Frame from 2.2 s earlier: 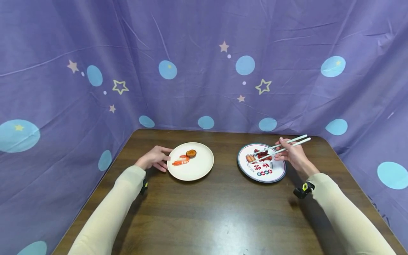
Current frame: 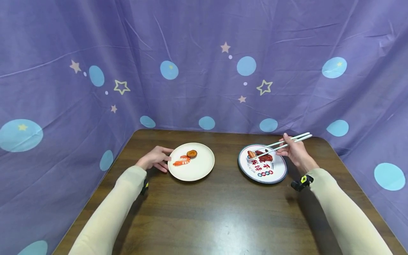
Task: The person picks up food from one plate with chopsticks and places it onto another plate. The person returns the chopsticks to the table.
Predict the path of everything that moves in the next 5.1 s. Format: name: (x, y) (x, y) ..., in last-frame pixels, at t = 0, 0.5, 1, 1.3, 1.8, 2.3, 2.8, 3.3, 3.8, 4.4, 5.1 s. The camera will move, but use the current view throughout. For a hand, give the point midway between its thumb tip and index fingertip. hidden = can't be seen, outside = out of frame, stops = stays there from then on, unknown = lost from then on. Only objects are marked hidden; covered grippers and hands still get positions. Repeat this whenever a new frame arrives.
pair of pale green chopsticks: (282, 145) (279, 142) (278, 141) (277, 140) (272, 138) (265, 137) (258, 136) (251, 137) (243, 137) (235, 136) (229, 137)
striped pork belly piece: (251, 154) (252, 152) (251, 152) (250, 152) (246, 150) (239, 149) (233, 149) (226, 150) (219, 150) (211, 151) (205, 153)
right hand: (277, 138) (276, 135) (275, 134) (274, 133) (268, 132) (261, 130) (255, 128) (246, 128) (239, 128) (232, 129) (225, 130)

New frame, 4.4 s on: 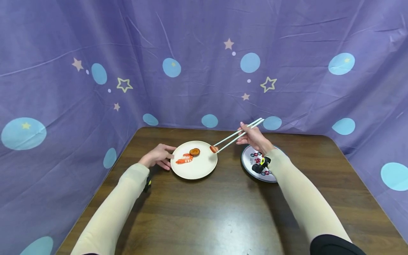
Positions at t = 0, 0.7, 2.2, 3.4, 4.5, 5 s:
pair of pale green chopsticks: (238, 135) (232, 135) (225, 140) stops
striped pork belly piece: (214, 149) (208, 151) (203, 155) stops
right hand: (235, 127) (228, 128) (220, 132) stops

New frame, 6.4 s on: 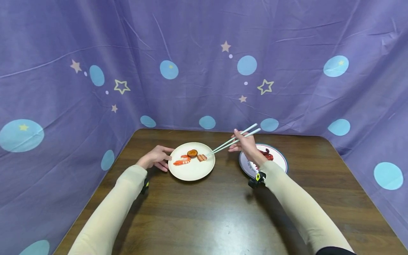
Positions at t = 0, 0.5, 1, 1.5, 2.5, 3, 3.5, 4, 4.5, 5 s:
pair of pale green chopsticks: (233, 140) (238, 142) (243, 144) (248, 144) (261, 148) (268, 147) (277, 148) (288, 148) (298, 150) (306, 151)
right hand: (228, 134) (234, 135) (239, 136) (244, 137) (256, 140) (264, 140) (272, 141) (283, 142) (293, 144) (300, 144)

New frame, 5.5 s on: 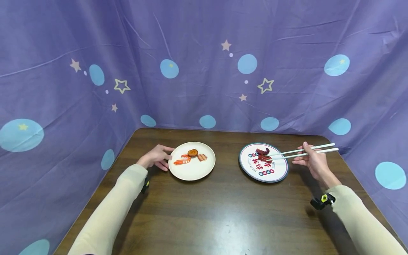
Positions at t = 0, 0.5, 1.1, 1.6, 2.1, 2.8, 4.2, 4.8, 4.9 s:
pair of pale green chopsticks: (302, 152) (295, 154) (294, 154) (294, 153) (291, 148) (290, 143) (283, 138) (274, 135) (273, 135)
dark red meat slice: (265, 159) (260, 161) (260, 161) (259, 161) (259, 160) (260, 153) (254, 150) (247, 149) (246, 149)
right hand: (296, 145) (288, 147) (286, 147) (287, 147) (284, 142) (286, 136) (277, 131) (269, 129) (268, 129)

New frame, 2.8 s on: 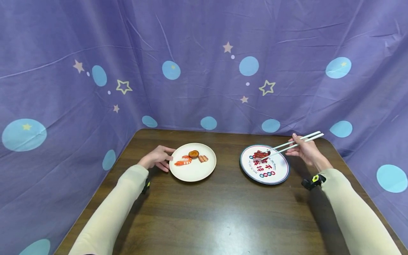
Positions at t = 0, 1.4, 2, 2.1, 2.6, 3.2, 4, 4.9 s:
pair of pale green chopsticks: (291, 145) (284, 140) (275, 137) (274, 137) (267, 137) (257, 137) (246, 137) (232, 141)
dark red meat slice: (261, 155) (255, 151) (248, 151) (247, 151) (241, 151) (233, 152) (224, 153) (208, 157)
right hand: (287, 138) (278, 133) (270, 131) (269, 130) (262, 131) (253, 130) (242, 130) (226, 132)

